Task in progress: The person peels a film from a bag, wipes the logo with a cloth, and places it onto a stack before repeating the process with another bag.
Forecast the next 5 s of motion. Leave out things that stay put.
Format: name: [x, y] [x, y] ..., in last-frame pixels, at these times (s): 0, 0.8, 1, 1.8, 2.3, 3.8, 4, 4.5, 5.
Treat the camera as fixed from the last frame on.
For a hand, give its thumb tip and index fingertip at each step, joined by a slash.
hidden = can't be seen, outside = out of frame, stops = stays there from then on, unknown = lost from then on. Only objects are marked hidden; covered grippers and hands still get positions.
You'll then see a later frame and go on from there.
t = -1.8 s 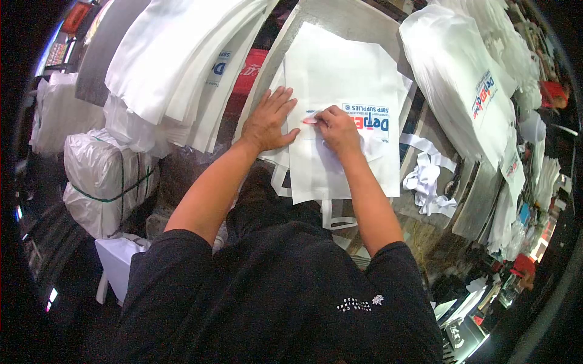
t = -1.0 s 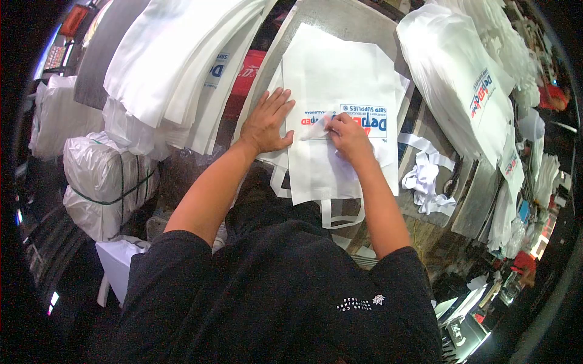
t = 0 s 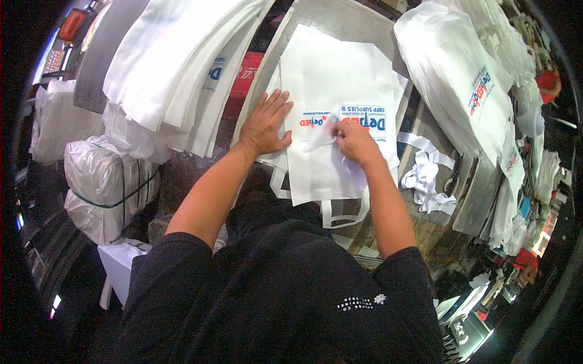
clear transfer film: [334, 128] [339, 128] [340, 129] [342, 129] [341, 131] [342, 135] [342, 136] [343, 138] [345, 140]
right hand: [336, 135]/[336, 131] [327, 126]/[340, 137] [328, 127]/[341, 137] [329, 130]/[338, 111] [325, 135]/[342, 116] [325, 142]/[346, 124] [325, 143]/[346, 124] [326, 146]/[347, 127] [328, 144]/[354, 119]

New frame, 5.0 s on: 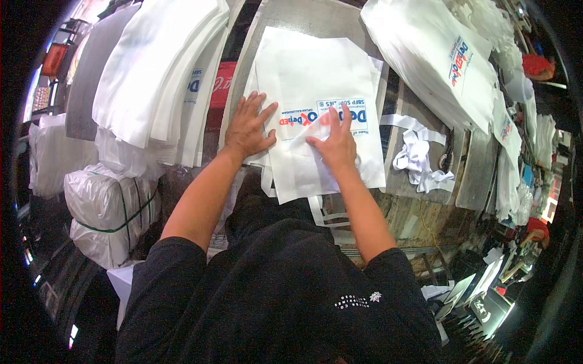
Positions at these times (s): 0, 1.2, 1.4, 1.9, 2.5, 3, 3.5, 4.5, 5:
clear transfer film: [326, 130] [325, 134] [326, 133] [327, 134] [327, 136] [326, 139] [325, 144] [325, 153] [326, 166]
right hand: [310, 136]/[332, 107] [305, 141]/[335, 116] [306, 143]/[334, 116] [306, 144]/[342, 113] [307, 143]/[346, 118] [307, 146]/[342, 124] [307, 149]/[341, 134] [301, 156]/[342, 137] [302, 163]/[344, 136]

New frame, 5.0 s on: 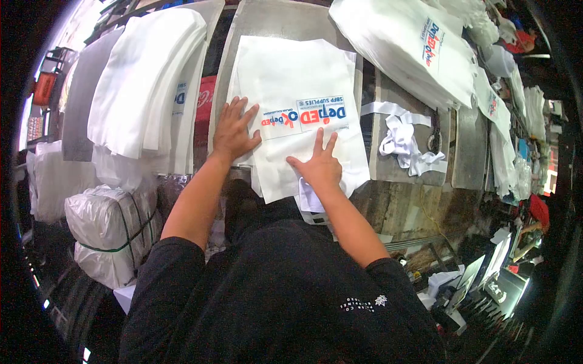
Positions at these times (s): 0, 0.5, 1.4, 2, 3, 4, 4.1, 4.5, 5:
white printed tote bag: hidden [299, 112] [299, 114] [304, 115] [456, 105] [415, 33] stops
white printed tote bag: [133, 79] [133, 79] [133, 79] [133, 79] [133, 79] [133, 79] [123, 77] [122, 70] [285, 42]
white wiping cloth: [317, 193] [317, 193] [317, 210] [328, 218] [524, 184] [443, 105] [429, 113] [334, 161] [418, 207]
clear transfer film: [312, 158] [313, 164] [321, 185] [346, 197] hidden hidden hidden hidden hidden
right hand: [288, 158]/[325, 128] [290, 162]/[324, 133] [298, 180]/[329, 153] [351, 197]/[376, 200] [526, 146]/[531, 137] [451, 87]/[461, 76] [446, 101]/[446, 99] [333, 143]/[342, 130] [435, 189]/[437, 186]

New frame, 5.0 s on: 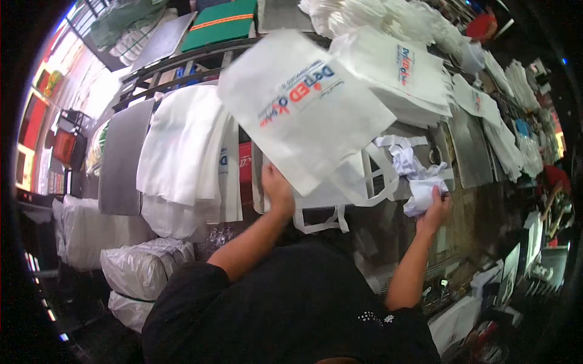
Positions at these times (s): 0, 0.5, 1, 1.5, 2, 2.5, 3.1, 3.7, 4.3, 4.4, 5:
white printed tote bag: [302, 107] [322, 168] [311, 149] [308, 149] [308, 149] hidden hidden hidden [309, 149] [308, 149] hidden
white wiping cloth: [424, 197] [400, 195] [313, 171] [316, 167] [352, 173] [365, 164] stops
clear transfer film: [299, 95] [314, 144] [314, 144] [314, 144] [314, 144] [314, 144] [315, 146] [315, 144] stops
left hand: [275, 158]/[281, 158] [295, 187]/[295, 165] [303, 185]/[297, 164] stops
right hand: [436, 184]/[438, 182] [409, 179]/[412, 175] [310, 185]/[306, 179] [312, 173]/[312, 171] [347, 171]/[347, 171] [310, 183]/[314, 178] [319, 170]/[322, 166] [321, 166]/[320, 162] [317, 159]/[323, 156] [318, 158]/[325, 155] [318, 161]/[316, 156]

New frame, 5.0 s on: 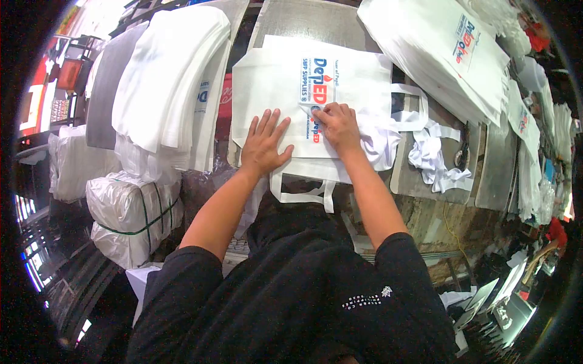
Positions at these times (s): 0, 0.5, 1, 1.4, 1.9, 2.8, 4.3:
right hand: [318, 119]/[317, 112] [309, 110]/[317, 104] [312, 109]/[320, 103] [313, 108]/[320, 106] [315, 108]/[321, 105] [317, 110]/[322, 111] [305, 107]/[310, 98]

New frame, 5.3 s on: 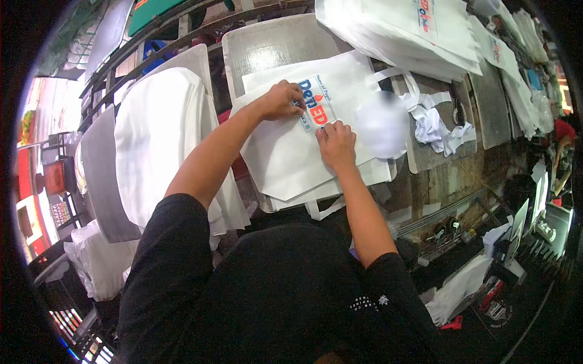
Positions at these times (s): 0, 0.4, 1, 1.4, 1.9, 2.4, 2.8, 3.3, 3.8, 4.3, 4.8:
clear transfer film: [315, 109] [315, 111] [314, 109] [316, 109] [317, 107] [317, 107] [312, 102] stops
left hand: [299, 110]/[301, 106] [296, 113]/[301, 107] [294, 115]/[300, 107] [294, 115]/[300, 107] [295, 115]/[301, 107] [294, 112]/[301, 106] [295, 112]/[300, 106] [286, 109]/[296, 94] [287, 108]/[291, 89] [287, 103]/[284, 88] [286, 102]/[286, 87]
right hand: [319, 130]/[325, 130] [320, 146]/[324, 139] [321, 147]/[321, 136] [329, 128]/[339, 125] [336, 119]/[343, 115] [335, 115]/[344, 99] [304, 122]/[313, 112] [312, 110]/[317, 111] stops

